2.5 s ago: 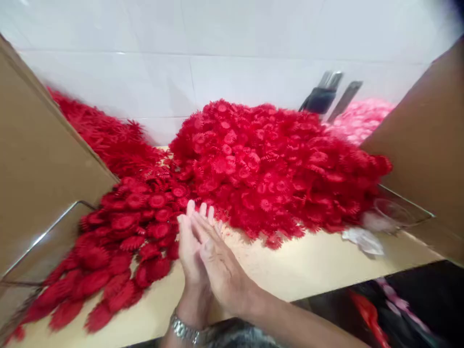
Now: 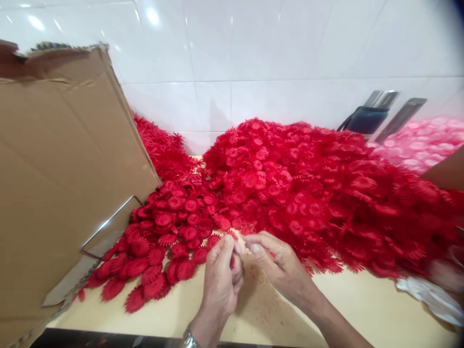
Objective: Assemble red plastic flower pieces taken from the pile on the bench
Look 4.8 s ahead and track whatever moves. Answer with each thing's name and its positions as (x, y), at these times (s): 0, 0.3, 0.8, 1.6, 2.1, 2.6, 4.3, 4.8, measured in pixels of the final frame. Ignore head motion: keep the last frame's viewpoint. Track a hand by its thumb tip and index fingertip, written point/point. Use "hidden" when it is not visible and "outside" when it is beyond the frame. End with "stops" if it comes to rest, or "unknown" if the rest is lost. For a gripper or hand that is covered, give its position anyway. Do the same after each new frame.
left hand: (230, 232)/(239, 249) (242, 234)/(237, 228) (241, 230)/(246, 227) (209, 224)/(219, 207) (234, 228)/(243, 212) (229, 232)/(234, 210) (222, 226)/(237, 205) unknown
right hand: (252, 246)/(240, 242) (252, 249)/(240, 239) (245, 250)/(240, 246) (224, 245)/(216, 220) (240, 221)/(236, 200) (247, 218)/(242, 200) (240, 226)/(241, 199) (239, 243)/(237, 206)

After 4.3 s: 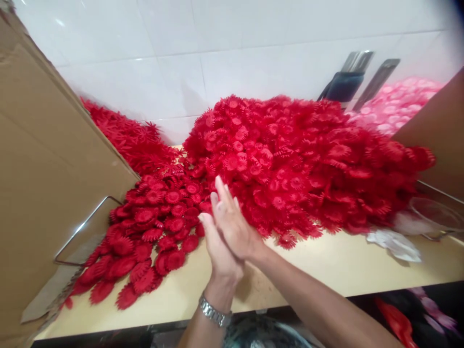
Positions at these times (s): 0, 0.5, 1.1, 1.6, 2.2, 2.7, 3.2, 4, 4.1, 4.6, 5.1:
stack of red flower pieces: hidden hidden hidden (220, 246) (223, 236) (228, 248) (241, 265) (253, 255) (253, 253) (242, 267) (241, 241)
right hand: (216, 210)/(219, 183) (214, 228)/(213, 191) (216, 200)/(219, 174) (225, 238)/(216, 230) (242, 247)/(227, 248) (256, 249)/(244, 245) (244, 253)/(248, 256) (260, 231)/(264, 246) (261, 232)/(264, 246) (285, 215)/(286, 229) (270, 225)/(279, 237)

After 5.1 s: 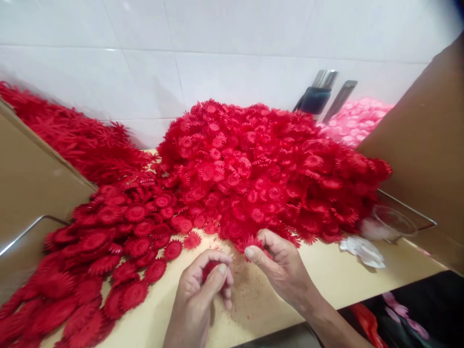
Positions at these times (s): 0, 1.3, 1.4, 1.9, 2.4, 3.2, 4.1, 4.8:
stack of red flower pieces: (212, 272) (232, 224) (233, 221) (233, 269) (243, 277) (244, 280) (233, 275) (236, 272)
left hand: (229, 265)/(232, 266) (250, 196)/(245, 185) (244, 217)/(243, 211) (242, 248)/(243, 266) (256, 268)/(255, 272) (245, 245)/(245, 280) (244, 259)/(244, 278) (235, 256)/(242, 259)
right hand: (246, 248)/(257, 260) (284, 189)/(275, 175) (286, 199)/(276, 188) (256, 257)/(250, 250) (251, 256)/(252, 269) (244, 271)/(253, 273) (253, 256)/(248, 256) (288, 192)/(284, 184)

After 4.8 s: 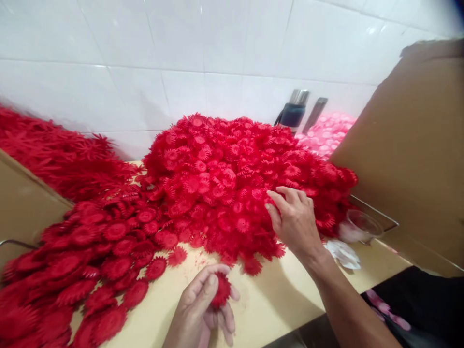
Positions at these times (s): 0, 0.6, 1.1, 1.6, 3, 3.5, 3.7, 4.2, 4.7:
stack of red flower pieces: (220, 289) (219, 296) (220, 295) (212, 299) (213, 290) (217, 290) (219, 290) (224, 290) (216, 303)
red flower piece: hidden hidden hidden hidden hidden (231, 280) (261, 230) hidden hidden
left hand: (218, 272)/(227, 274) (224, 271)/(228, 294) (231, 287)/(232, 284) (222, 276)/(223, 301) (226, 276)/(222, 295) unknown
right hand: (270, 203)/(267, 195) (219, 299)/(226, 293) (258, 226)/(255, 232) (217, 304)/(225, 304) (259, 225)/(254, 222) (233, 277)/(239, 287) (267, 221)/(262, 230) (241, 262)/(240, 260) (249, 248)/(249, 258)

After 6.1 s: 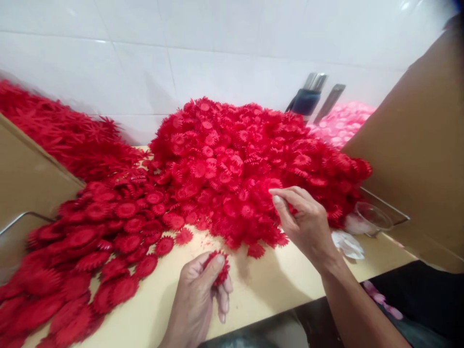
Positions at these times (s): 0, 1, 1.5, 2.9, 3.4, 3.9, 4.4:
stack of red flower pieces: (217, 268) (213, 272) (219, 284) (215, 268) (218, 270) (214, 272) (211, 266)
left hand: (226, 252)/(225, 275) (220, 261)/(221, 277) (214, 261)/(221, 289) (224, 252)/(225, 269) (224, 260)/(223, 271) (220, 261)/(219, 274) (216, 261)/(217, 271)
right hand: (274, 200)/(266, 196) (281, 187)/(277, 182) (229, 258)/(235, 272) (221, 269)/(224, 269) (230, 251)/(233, 265) (255, 193)/(249, 184) (237, 208)/(231, 198)

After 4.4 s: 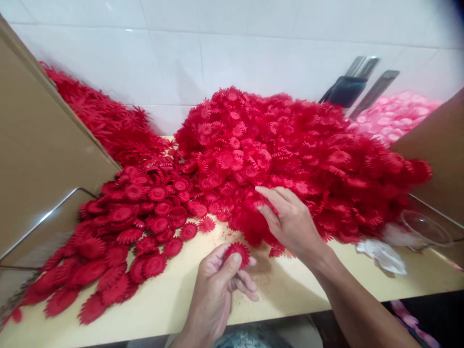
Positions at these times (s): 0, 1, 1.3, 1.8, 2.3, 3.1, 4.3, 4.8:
stack of red flower pieces: (237, 256) (228, 266) (223, 268) (224, 267) (222, 278) (218, 275) (206, 284) (214, 273)
red flower piece: hidden (235, 248) (232, 251) (231, 253) (229, 262) hidden hidden hidden
left hand: (243, 252)/(242, 261) (230, 256)/(230, 271) (227, 256)/(227, 267) (228, 258)/(225, 253) (228, 262)/(222, 267) (220, 257)/(219, 259) (210, 256)/(211, 272) (220, 266)/(219, 268)
right hand: (265, 202)/(257, 192) (237, 246)/(241, 260) (233, 246)/(236, 261) (237, 252)/(239, 265) (233, 255)/(239, 269) (218, 259)/(216, 258) (206, 277)/(213, 276) (221, 254)/(225, 268)

